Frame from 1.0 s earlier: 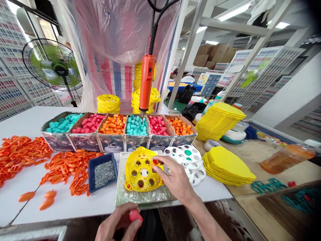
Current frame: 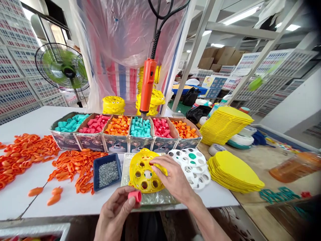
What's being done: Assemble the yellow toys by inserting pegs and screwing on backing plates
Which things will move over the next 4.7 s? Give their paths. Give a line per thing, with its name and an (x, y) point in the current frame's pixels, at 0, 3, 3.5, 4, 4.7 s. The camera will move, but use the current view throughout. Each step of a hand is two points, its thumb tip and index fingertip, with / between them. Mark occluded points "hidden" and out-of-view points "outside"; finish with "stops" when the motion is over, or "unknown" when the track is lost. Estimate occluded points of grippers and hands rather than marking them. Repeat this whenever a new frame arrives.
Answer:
pink-red hollow peg: (134, 197) (141, 164) stops
right hand: (153, 167)/(149, 165) (156, 158)/(151, 159) (143, 123)/(141, 120) (137, 123)/(138, 120) (159, 130)/(155, 122)

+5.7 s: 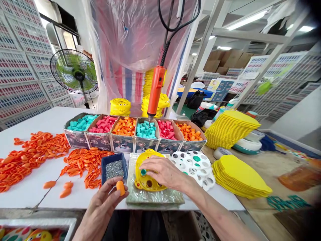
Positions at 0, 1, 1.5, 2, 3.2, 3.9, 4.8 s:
orange hollow peg: (120, 187) (136, 201) (149, 182) (148, 184) hidden (149, 182) (149, 182)
pink-red hollow peg: hidden hidden hidden hidden hidden (118, 134) (160, 181)
teal hollow peg: hidden hidden hidden hidden hidden (90, 128) (139, 198)
left hand: (119, 187)/(122, 179) (133, 195)/(135, 198) unknown
right hand: (146, 173)/(138, 171) (137, 207)/(135, 197) (148, 186)/(151, 181) (145, 177)/(143, 173) (97, 129)/(98, 127) (115, 139)/(114, 133) (162, 184)/(159, 178)

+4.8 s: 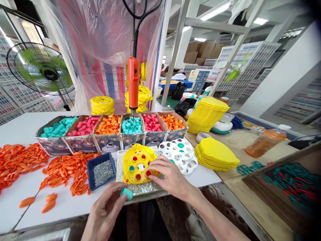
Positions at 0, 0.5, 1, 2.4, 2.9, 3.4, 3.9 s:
teal hollow peg: (127, 194) (136, 186) (145, 179) (155, 170) (151, 162) (153, 161) (151, 163)
right hand: (149, 176)/(146, 171) (147, 172)/(148, 172) (156, 175)/(151, 168) (156, 174)/(153, 167) (154, 165)/(148, 158) (153, 162)/(151, 158) (152, 161)/(151, 160)

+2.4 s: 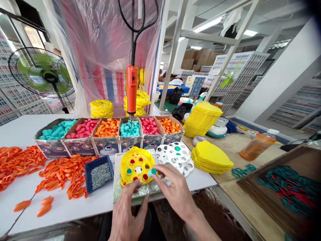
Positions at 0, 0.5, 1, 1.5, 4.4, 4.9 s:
teal hollow peg: (152, 173) (148, 165) (150, 164) (148, 166) stops
bunch of teal plastic links: hidden hidden hidden hidden (280, 186) (151, 203)
left hand: (142, 195)/(140, 182) (131, 197)/(129, 187) (131, 198)/(129, 188) (127, 199)/(126, 188) unknown
right hand: (152, 177)/(149, 169) (150, 167)/(145, 161) (150, 165)/(148, 161) (148, 164)/(148, 163) (285, 174)/(286, 175) (157, 208)/(149, 199)

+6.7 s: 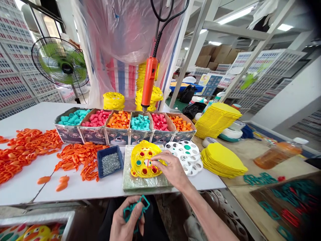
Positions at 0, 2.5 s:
red plastic link: (149, 163) (150, 170)

